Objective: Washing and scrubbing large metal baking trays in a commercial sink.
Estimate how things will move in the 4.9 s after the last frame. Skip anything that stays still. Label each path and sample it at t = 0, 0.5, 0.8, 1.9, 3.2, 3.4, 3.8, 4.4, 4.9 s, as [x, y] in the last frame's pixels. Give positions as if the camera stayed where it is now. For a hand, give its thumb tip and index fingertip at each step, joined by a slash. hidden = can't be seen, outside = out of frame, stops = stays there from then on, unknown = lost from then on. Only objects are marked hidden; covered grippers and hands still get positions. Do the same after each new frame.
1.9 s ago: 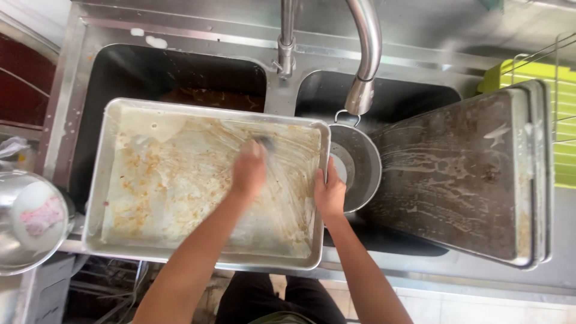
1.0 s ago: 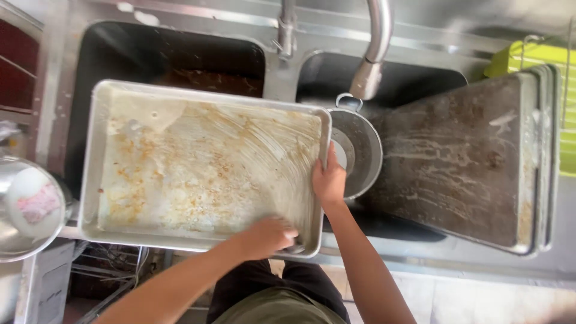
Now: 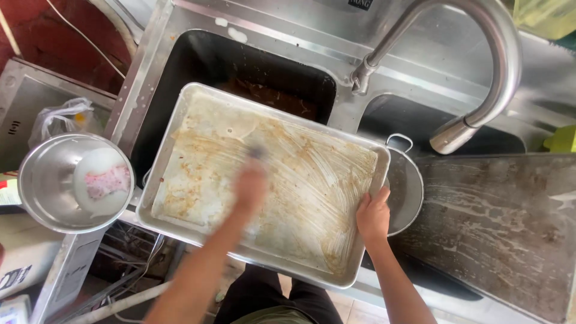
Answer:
greasy metal baking tray: [264, 183] [268, 189] [267, 186] [259, 183] [273, 190] [271, 180] [273, 181] [274, 174] [274, 170]
steel wool scourer: [256, 154] [205, 125] [333, 196] [303, 170] [364, 194] [379, 174] [245, 176] [207, 146] [214, 169]
left hand: [258, 176]/[257, 172] [223, 138]/[221, 136] [318, 204]/[319, 201] [295, 177]/[291, 172] [366, 198]/[364, 196] [366, 189]/[366, 187] [238, 197]/[237, 193] [217, 167]/[216, 159] [220, 192]/[218, 186]
right hand: [366, 196]/[378, 194] [368, 197]/[380, 198] [370, 195]/[382, 196] [367, 196]/[378, 196] [389, 197]/[394, 186] [387, 194]/[396, 182] [372, 193]/[384, 185] [364, 189]/[377, 189] [361, 185]/[374, 187]

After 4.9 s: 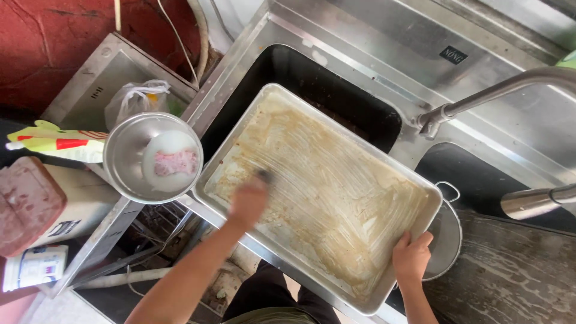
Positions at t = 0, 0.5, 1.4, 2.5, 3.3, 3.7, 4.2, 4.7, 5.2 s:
greasy metal baking tray: [319, 195] [322, 197] [326, 204] [349, 214] [349, 204] [345, 202] [348, 206] [347, 210] [347, 213]
steel wool scourer: [263, 177] [276, 195] [236, 175] [279, 175] [301, 151] [332, 161] [302, 186] [288, 222] [349, 229]
left hand: [262, 201]/[262, 195] [268, 216]/[269, 209] [229, 185]/[224, 177] [249, 214]/[248, 197] [250, 216]/[250, 199] [250, 214]/[249, 198] [249, 216]/[249, 199] [249, 220]/[248, 203] [249, 222]/[250, 205]
right hand: [404, 236]/[416, 242] [405, 238]/[419, 243] [414, 240]/[431, 245] [282, 175]/[281, 162] [302, 154]/[299, 148] [323, 170]/[323, 176] [309, 187]/[307, 185] [293, 218]/[287, 217] [346, 249]/[342, 239]

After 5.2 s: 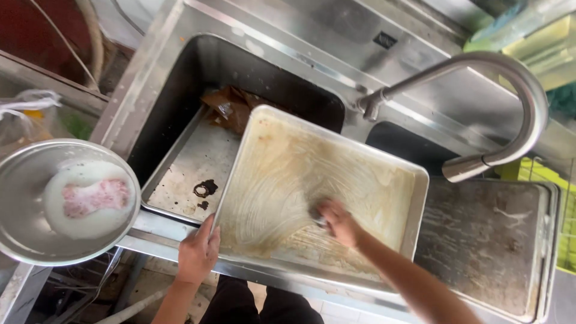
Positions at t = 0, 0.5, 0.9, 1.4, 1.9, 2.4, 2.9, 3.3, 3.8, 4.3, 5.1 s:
greasy metal baking tray: [317, 200] [318, 186] [318, 197] [320, 206] [320, 200] [317, 195] [316, 197] [320, 217] [306, 225] [304, 225] [294, 219]
steel wool scourer: [319, 212] [331, 183] [334, 188] [340, 172] [262, 123] [225, 216] [246, 109] [311, 142] [395, 207] [344, 221] [381, 187]
left hand: [218, 234]/[214, 217] [219, 234]/[215, 219] [219, 235]/[214, 218] [217, 237]/[212, 220] [211, 236]/[207, 215] [213, 235]/[210, 212] [212, 234]/[209, 213] [214, 235]/[213, 213] [198, 241]/[192, 225] [336, 219]/[343, 205] [380, 192]/[379, 190]
right hand: [319, 232]/[314, 224] [324, 198]/[323, 193] [314, 204]/[312, 195] [332, 176]/[339, 170] [266, 129]/[276, 121] [232, 209]/[230, 197] [254, 116]/[249, 107] [311, 151]/[308, 141] [390, 211]/[396, 203] [396, 250]/[415, 248] [385, 243]/[400, 230]

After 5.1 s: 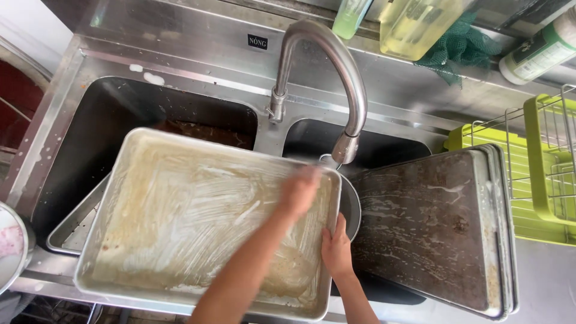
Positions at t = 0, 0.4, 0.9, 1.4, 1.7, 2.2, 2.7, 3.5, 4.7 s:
greasy metal baking tray: [212, 223] [217, 222] [214, 213] [222, 206] [219, 214] [228, 195] [230, 201] [230, 199] [237, 214]
steel wool scourer: [312, 173] [181, 151] [325, 182] [326, 201] [322, 278] [292, 274] [258, 267] [295, 250] [261, 240]
left hand: [312, 178]/[312, 177] [192, 151]/[181, 146] [329, 188]/[329, 181] [337, 211]/[334, 204] [335, 291]/[335, 281] [288, 291]/[295, 289] [253, 284]/[256, 282] [291, 246]/[290, 242] [250, 246]/[250, 242]
right hand: [327, 230]/[341, 214] [324, 250]/[340, 225] [323, 243]/[339, 218] [364, 225]/[334, 205] [329, 207]/[339, 189] [332, 204]/[344, 190] [326, 213]/[339, 203] [328, 250]/[340, 238] [326, 268]/[341, 253]

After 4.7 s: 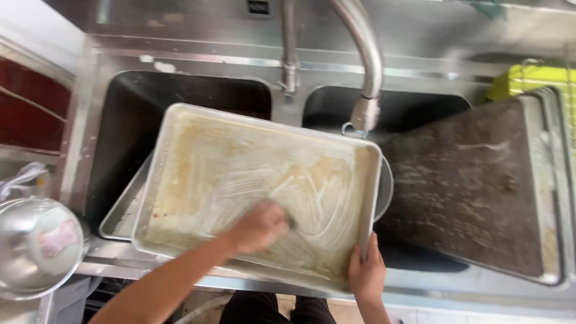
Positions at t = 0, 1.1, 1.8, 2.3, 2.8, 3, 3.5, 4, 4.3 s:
greasy metal baking tray: [261, 198] [233, 202] [230, 203] [221, 203] [235, 200] [230, 193] [303, 225] outside outside
steel wool scourer: [287, 221] [199, 133] [120, 178] [161, 120] [156, 194] [192, 171] [225, 253] [223, 243] [218, 246]
metal baking tray with burnt spots: [126, 207] [126, 207] [126, 207] [126, 207] [126, 207] [126, 207] [126, 207] [176, 200] [173, 197]
left hand: [276, 228]/[277, 225] [202, 152]/[194, 123] [123, 195]/[125, 193] [158, 136]/[157, 136] [154, 204]/[154, 194] [220, 150]/[216, 137] [265, 235]/[274, 216] [228, 258]/[234, 240] [225, 263]/[229, 249]
right hand: [356, 245]/[371, 229] [354, 242]/[366, 230] [351, 200]/[363, 197] [356, 203]/[370, 199] [355, 202]/[366, 199] [356, 198]/[367, 194] [420, 258]/[420, 239] outside outside

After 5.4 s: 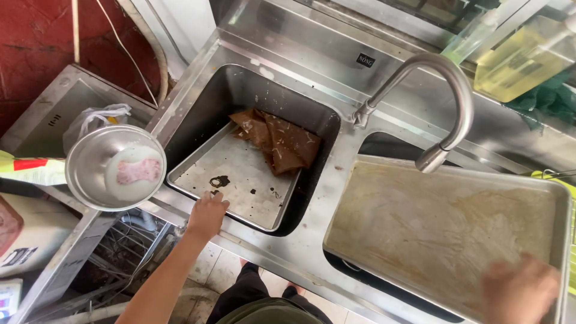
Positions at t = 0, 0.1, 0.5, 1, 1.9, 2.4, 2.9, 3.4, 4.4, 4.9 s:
steel wool scourer: hidden hidden hidden hidden hidden [106, 167] [107, 162] [246, 183] [318, 183] [347, 170]
metal baking tray with burnt spots: [239, 177] [235, 176] [255, 115] [277, 142] [321, 196] [322, 210] [301, 203] [304, 191] [305, 183] [306, 183]
left hand: [217, 215]/[223, 210] [217, 211]/[221, 210] [256, 106]/[254, 106] unknown
right hand: [505, 272]/[514, 270] [440, 245]/[445, 240] [339, 233]/[339, 226] [356, 250]/[357, 243] [380, 218]/[376, 220] [393, 245]/[391, 249] [379, 254]/[388, 253] [372, 244]/[378, 245] [366, 235]/[374, 238] [369, 234]/[373, 238]

